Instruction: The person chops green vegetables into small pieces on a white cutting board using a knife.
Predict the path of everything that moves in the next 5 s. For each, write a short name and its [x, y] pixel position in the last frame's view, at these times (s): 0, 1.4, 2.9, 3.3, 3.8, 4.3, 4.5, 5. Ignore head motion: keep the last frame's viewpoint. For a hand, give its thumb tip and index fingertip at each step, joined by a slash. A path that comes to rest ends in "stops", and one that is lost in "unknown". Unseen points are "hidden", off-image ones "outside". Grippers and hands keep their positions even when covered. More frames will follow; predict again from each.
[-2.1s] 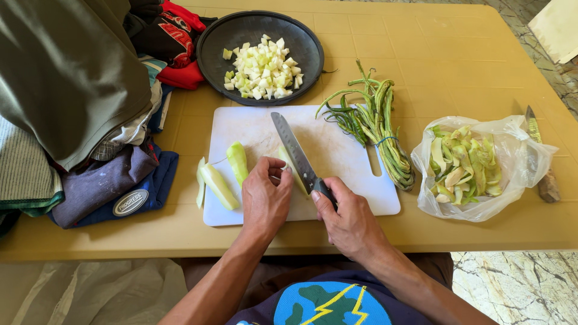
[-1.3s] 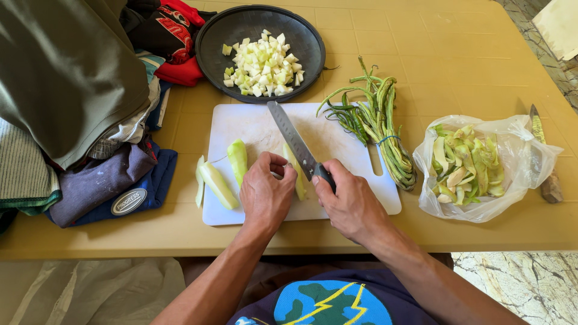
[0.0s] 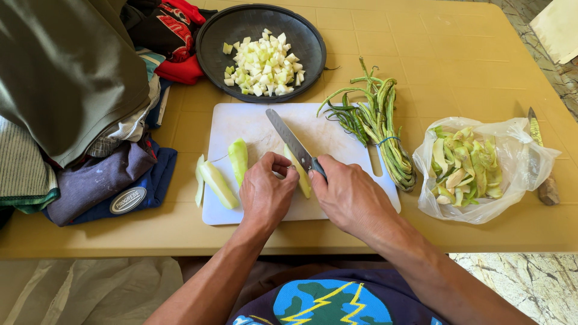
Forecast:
large kitchen knife with dark handle: [298, 152] [304, 175] [302, 165] [299, 168] [299, 166] [298, 165] [303, 174] [301, 171]
left hand: [291, 169]/[286, 167] [290, 172]/[285, 169] [289, 174]/[286, 173] [291, 178]/[286, 170] [293, 180]/[288, 170] [294, 179]/[287, 170] [290, 173]/[285, 168] [308, 176]/[303, 164]
right hand: [312, 171]/[320, 177] [317, 209]/[330, 209] [316, 202]/[326, 199] [315, 208]/[328, 205] [311, 211]/[324, 206] [313, 204]/[325, 201] [321, 215]/[330, 211] [315, 211]/[325, 205]

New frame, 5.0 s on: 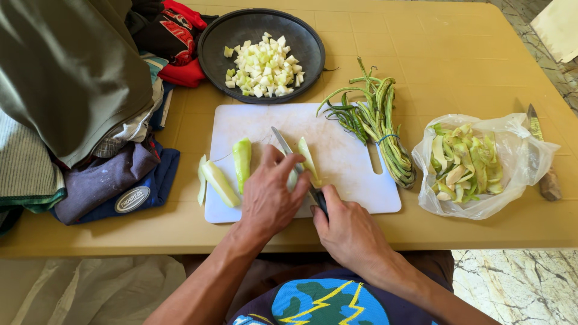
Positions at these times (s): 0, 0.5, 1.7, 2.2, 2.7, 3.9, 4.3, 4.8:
large kitchen knife with dark handle: [300, 170] [298, 171] [321, 169] [320, 166] [318, 168] [307, 165] [312, 167] [307, 166]
pointed pale green vegetable strip: [307, 158] [307, 158] [287, 171] [289, 173] [294, 171] [313, 151] stops
left hand: [307, 173]/[302, 162] [304, 159]/[291, 150] [291, 186]/[280, 168] [290, 185]/[278, 170] [298, 179]/[284, 168] [293, 180]/[285, 172] stops
right hand: [315, 209]/[325, 202] [314, 209]/[323, 206] [327, 204]/[333, 204] [327, 204]/[333, 200] [327, 205]/[330, 198] [322, 200]/[333, 196] [330, 201]/[340, 203] [325, 199]/[338, 199]

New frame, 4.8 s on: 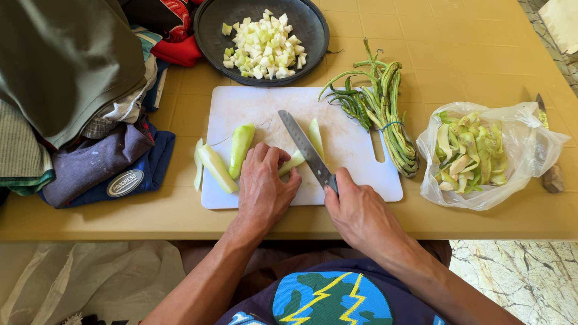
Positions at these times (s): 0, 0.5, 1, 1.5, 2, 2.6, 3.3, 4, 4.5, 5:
large kitchen knife with dark handle: [310, 154] [314, 157] [305, 154] [314, 164] [300, 155] [312, 164] [291, 161] [310, 156] [289, 162] [308, 158]
pale green peeled vegetable wedge: [288, 165] [287, 166] [286, 167] [285, 167] [283, 168] [284, 170] [280, 171] [278, 171] [280, 171] [289, 167]
left hand: [294, 170]/[285, 161] [296, 170]/[285, 160] [295, 169]/[285, 161] [294, 169]/[285, 160] [291, 171]/[281, 160] [293, 169]/[284, 160] [284, 170]/[279, 161] [280, 176]/[273, 163] [278, 179]/[274, 173] [286, 174]/[284, 168]
right hand: [327, 189]/[340, 189] [332, 193]/[344, 195] [323, 189]/[335, 188] [333, 199]/[345, 201] [319, 189]/[330, 188] [331, 198]/[343, 202] [313, 196]/[325, 192] [330, 192]/[341, 194] [311, 196]/[323, 191] [326, 190]/[337, 193]

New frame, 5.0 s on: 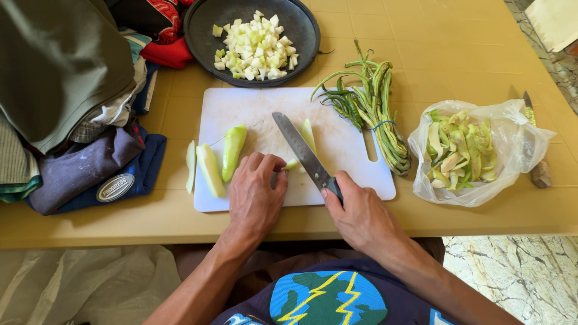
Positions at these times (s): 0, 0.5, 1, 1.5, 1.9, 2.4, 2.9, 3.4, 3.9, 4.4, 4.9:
large kitchen knife with dark handle: [306, 157] [300, 156] [300, 149] [292, 153] [306, 159] [304, 166] [292, 158] [308, 148] [310, 147] [304, 154] [305, 148]
pointed pale green vegetable strip: [308, 137] [308, 137] [308, 137] [308, 137] [308, 137] [319, 139] [283, 125] [270, 162] [278, 165] [279, 160] [280, 160]
left hand: [284, 174]/[282, 167] [289, 172]/[283, 168] [287, 171]/[280, 168] [287, 170]/[282, 166] [299, 133]/[293, 122] [322, 143]/[313, 121] [277, 119]/[259, 125] [268, 168]/[256, 166] [276, 171]/[267, 167] [278, 167]/[270, 161] [278, 168]/[272, 162]
right hand: [325, 190]/[335, 192] [319, 192]/[332, 189] [320, 184]/[330, 184] [312, 188]/[324, 186] [321, 189]/[333, 187] [318, 193]/[332, 190] [309, 194]/[319, 195] [321, 182]/[328, 186] [319, 182]/[326, 186] [321, 191]/[332, 192] [321, 182]/[330, 184]

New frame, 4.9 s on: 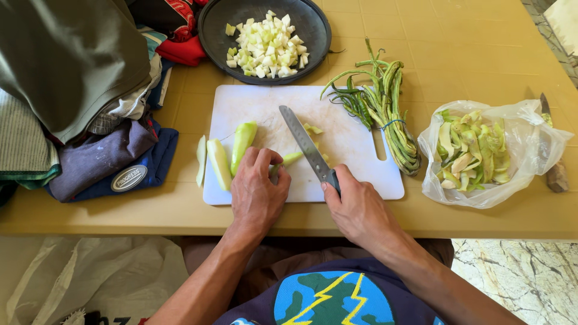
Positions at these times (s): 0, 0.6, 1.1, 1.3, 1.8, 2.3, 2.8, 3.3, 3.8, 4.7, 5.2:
large kitchen knife with dark handle: [309, 149] [302, 147] [297, 149] [294, 150] [304, 153] [295, 149] [305, 148] [296, 154] [296, 146] [300, 146] [295, 156]
right hand: [325, 183]/[334, 184] [319, 182]/[329, 179] [314, 183]/[325, 183] [313, 186]/[327, 184] [319, 188]/[331, 188] [311, 185]/[324, 181] [321, 183]/[332, 184] [316, 191]/[328, 187] [315, 183]/[327, 184] [319, 182]/[330, 182] [316, 191]/[327, 190]

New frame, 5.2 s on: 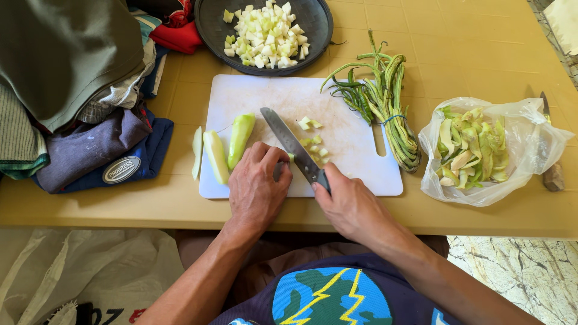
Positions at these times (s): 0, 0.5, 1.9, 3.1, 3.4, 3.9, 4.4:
large kitchen knife with dark handle: [295, 149] [296, 142] [290, 156] [310, 141] [309, 138] [303, 147] [293, 142]
thin whitish vegetable slice: [197, 152] [197, 152] [198, 145] [285, 157] stops
left hand: [287, 165]/[284, 161] [277, 159]/[272, 150] [205, 145]/[189, 133] [281, 166]/[274, 155] [274, 170]/[270, 165] stops
right hand: [316, 185]/[327, 184] [313, 178]/[325, 181] [302, 194]/[316, 189] [320, 180]/[328, 181] [321, 176]/[329, 175] [320, 183]/[332, 181] [310, 173]/[322, 170]

